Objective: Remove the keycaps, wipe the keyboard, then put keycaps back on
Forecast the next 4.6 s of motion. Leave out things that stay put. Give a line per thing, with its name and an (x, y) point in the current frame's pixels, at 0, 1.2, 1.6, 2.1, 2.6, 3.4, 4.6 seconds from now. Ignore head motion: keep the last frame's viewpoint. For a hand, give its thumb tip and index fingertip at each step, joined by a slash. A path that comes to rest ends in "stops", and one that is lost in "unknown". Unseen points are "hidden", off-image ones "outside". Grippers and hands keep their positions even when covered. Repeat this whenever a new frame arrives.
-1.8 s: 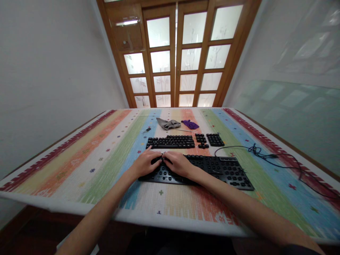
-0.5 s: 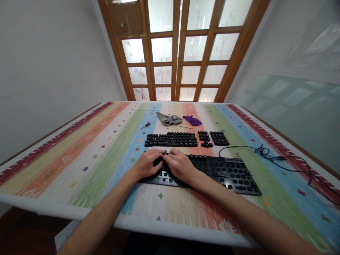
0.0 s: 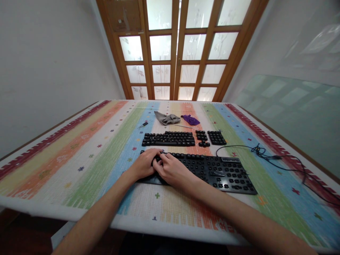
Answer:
black keycap: hidden (166, 133) (166, 133) (166, 132) (165, 129) (165, 157) hidden
left hand: (158, 161)/(163, 156) (167, 172)/(169, 152) (168, 174)/(168, 150) (168, 174)/(168, 150) (167, 174)/(168, 149) (162, 161)/(166, 156) (165, 161)/(168, 161)
right hand: (158, 168)/(154, 163) (169, 131)/(167, 132) (168, 131)/(166, 132) (168, 131)/(166, 132) (166, 129)/(163, 128) (169, 159)/(166, 159) (169, 159)/(166, 162)

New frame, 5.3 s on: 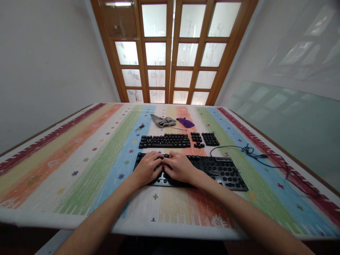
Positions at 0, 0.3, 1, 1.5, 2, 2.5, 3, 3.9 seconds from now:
black keycap: hidden hidden (165, 134) (166, 135) (166, 134) (166, 133) (167, 145) (168, 158)
left hand: (162, 165)/(165, 165) (163, 166)/(167, 162) (164, 169)/(167, 163) (161, 166)/(165, 160) (164, 173)/(164, 157) (160, 164)/(161, 153) (159, 162)/(161, 154) (163, 162)/(162, 155)
right hand: (165, 165)/(164, 166) (166, 153)/(165, 155) (168, 134)/(166, 135) (168, 134)/(166, 135) (168, 134)/(166, 135) (167, 132)/(165, 132) (168, 145)/(168, 144) (172, 161)/(171, 164)

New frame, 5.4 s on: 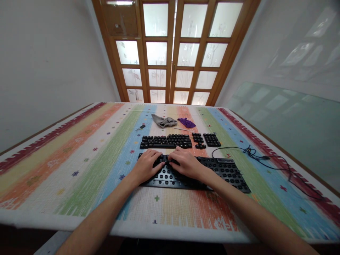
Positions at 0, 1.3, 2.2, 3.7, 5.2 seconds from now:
left hand: (164, 163)/(163, 156) (164, 163)/(164, 156) (172, 165)/(172, 156) (171, 162)/(174, 155) (171, 162)/(174, 155)
right hand: (171, 162)/(169, 164) (172, 166)/(170, 167) (181, 160)/(178, 161) (169, 134)/(168, 134) (170, 130)/(165, 128)

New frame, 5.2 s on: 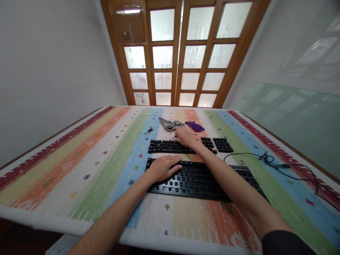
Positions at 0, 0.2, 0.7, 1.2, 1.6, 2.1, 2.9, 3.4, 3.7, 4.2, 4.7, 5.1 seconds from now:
black keycap: (176, 136) (178, 137) (180, 153) (184, 163) (185, 168) (185, 166) (186, 165) (185, 165) (185, 164) (184, 163) hidden hidden
left hand: (182, 168)/(183, 160) (178, 160)/(178, 150) (181, 159)/(180, 153) (183, 166)/(186, 159) (184, 171)/(187, 165) (185, 170)/(187, 168) (185, 169)/(187, 168) (184, 170)/(186, 171) (184, 171)/(186, 172) (184, 171)/(187, 170) (188, 179)/(189, 165) (188, 180)/(189, 165)
right hand: (178, 134)/(173, 132) (178, 135)/(174, 132) (182, 153)/(179, 148) (187, 166)/(184, 163) (189, 170)/(185, 168) (188, 170)/(186, 170) (188, 170)/(186, 170) (187, 171)/(185, 173) (186, 171)/(185, 174) (187, 166)/(187, 169) (186, 143)/(185, 144) (183, 138)/(181, 139)

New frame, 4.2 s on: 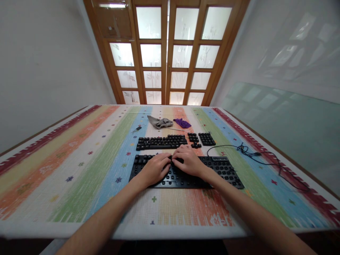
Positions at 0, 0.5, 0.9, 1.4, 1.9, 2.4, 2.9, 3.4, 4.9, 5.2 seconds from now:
black keycap: hidden hidden (170, 135) (169, 135) (170, 138) (175, 157) (174, 159) hidden hidden hidden
left hand: (169, 165)/(173, 163) (173, 172)/(175, 159) (174, 172)/(175, 159) (174, 174)/(176, 157) (174, 175)/(175, 157) (174, 175)/(176, 157) (174, 174)/(176, 158) (173, 173)/(176, 161) stops
right hand: (173, 160)/(173, 162) (173, 138)/(172, 140) (170, 135)/(168, 136) (170, 135)/(168, 136) (172, 139)/(170, 138) (178, 159)/(177, 158) (176, 162)/(173, 162) (176, 167)/(173, 163) (172, 135)/(171, 135) (172, 134)/(171, 135)

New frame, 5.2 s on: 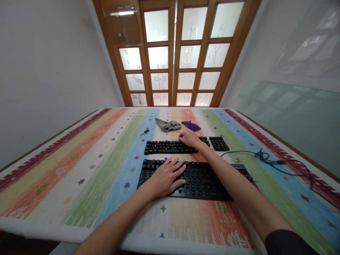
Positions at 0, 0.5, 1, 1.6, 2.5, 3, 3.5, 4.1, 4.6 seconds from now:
black keycap: (180, 138) (181, 137) (186, 158) (189, 163) (189, 166) (189, 167) (189, 167) stops
left hand: (185, 182)/(187, 168) (185, 182)/(188, 167) (186, 181)/(188, 167) (185, 175)/(184, 165) (187, 173)/(191, 168) stops
right hand: (181, 138)/(179, 139) (182, 140)/(180, 138) (188, 158)/(186, 158) (192, 165)/(190, 162) (192, 169)/(189, 170) (191, 169)/(189, 169) (192, 168)/(189, 169) (191, 169)/(188, 169) (193, 168)/(190, 171)

